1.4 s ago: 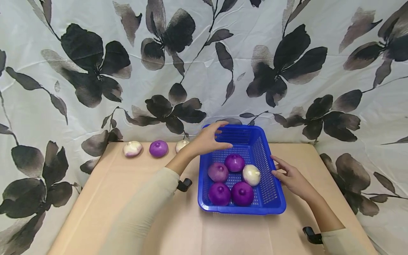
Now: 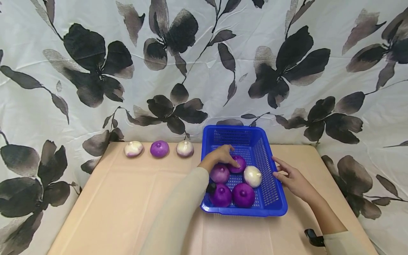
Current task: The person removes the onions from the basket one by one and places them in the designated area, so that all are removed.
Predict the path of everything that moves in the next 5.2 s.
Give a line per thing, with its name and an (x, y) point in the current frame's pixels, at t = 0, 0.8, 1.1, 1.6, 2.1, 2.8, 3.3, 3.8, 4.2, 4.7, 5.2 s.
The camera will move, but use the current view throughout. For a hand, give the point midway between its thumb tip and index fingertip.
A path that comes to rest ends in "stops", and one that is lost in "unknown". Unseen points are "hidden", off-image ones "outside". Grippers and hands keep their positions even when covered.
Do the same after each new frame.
purple onion: (237, 164) (237, 163) (235, 159) (237, 149) (229, 141) (197, 142) (179, 152) (178, 162) (179, 166) stops
left hand: (236, 158) (236, 161) (235, 157) (237, 146) (228, 139) (197, 138) (178, 150) (176, 160) (176, 164) stops

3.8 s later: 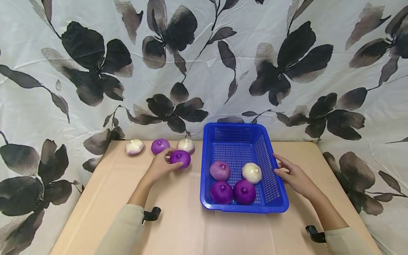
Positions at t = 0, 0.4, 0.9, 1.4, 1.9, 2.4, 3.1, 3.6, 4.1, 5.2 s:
purple onion: (180, 159) (181, 163) (182, 166) (183, 166) (182, 167) stops
left hand: (177, 157) (178, 161) (179, 163) (179, 163) (179, 162) (177, 158) (197, 142) (226, 145) (250, 147) (255, 171)

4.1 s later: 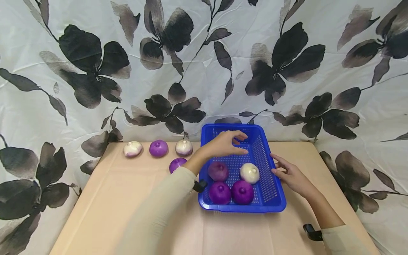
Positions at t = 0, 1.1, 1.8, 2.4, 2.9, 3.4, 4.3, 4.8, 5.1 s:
white onion: (249, 173) (250, 173) (250, 173) (252, 167) (253, 159) (241, 155) (182, 160) (157, 164) (149, 168)
left hand: (247, 146) (253, 170) (251, 173) (253, 167) (255, 159) (243, 153) (182, 158) (155, 162) (146, 166)

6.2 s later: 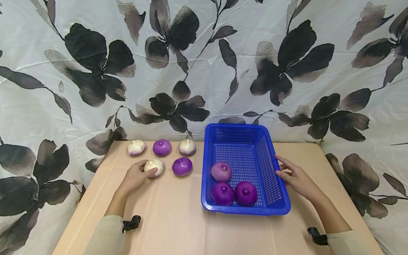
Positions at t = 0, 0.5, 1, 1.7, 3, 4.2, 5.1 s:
left hand: (149, 164) (150, 164) (146, 161) (164, 151) (223, 153) (225, 171) (228, 172)

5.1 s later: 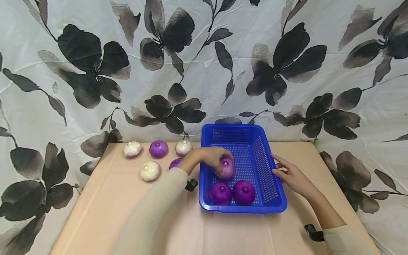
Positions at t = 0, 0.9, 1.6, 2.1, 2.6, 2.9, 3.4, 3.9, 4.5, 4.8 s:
light pinkish-purple onion: (224, 168) (212, 152) (167, 150) (134, 156) (124, 166) (122, 169) (124, 170) stops
left hand: (226, 168) (213, 150) (167, 148) (133, 153) (121, 163) (119, 166) (120, 167) (120, 167) (120, 166) (118, 161)

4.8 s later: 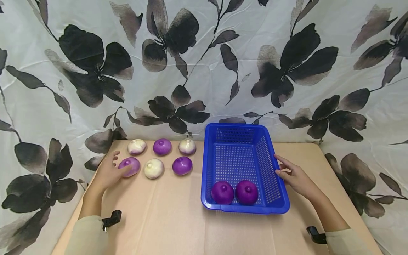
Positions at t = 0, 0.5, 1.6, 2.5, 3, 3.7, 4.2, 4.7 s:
dark purple onion: (246, 192) (246, 192) (246, 192) (246, 192) (248, 192) (249, 191) (257, 177) (246, 169)
left hand: (122, 158) (139, 145) (233, 157) (252, 180) (252, 193) (251, 194) (259, 180) (249, 172)

